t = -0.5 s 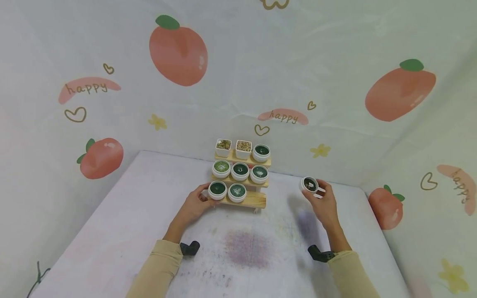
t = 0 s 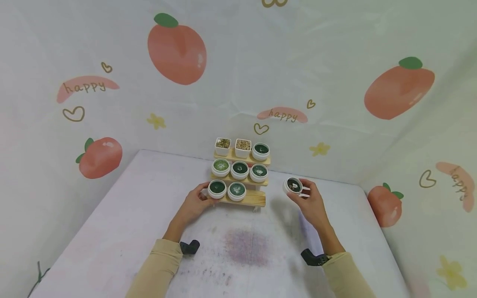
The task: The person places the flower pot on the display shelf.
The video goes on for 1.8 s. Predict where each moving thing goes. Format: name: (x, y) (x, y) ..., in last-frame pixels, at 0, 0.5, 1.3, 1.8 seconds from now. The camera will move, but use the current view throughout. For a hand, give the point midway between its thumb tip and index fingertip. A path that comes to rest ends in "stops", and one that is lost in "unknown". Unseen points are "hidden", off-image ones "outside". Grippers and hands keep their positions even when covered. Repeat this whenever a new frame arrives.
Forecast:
round white flower pot with dark succulent: (294, 186) (277, 189) (260, 194) (258, 195)
right hand: (293, 188) (276, 190) (259, 195) (257, 196)

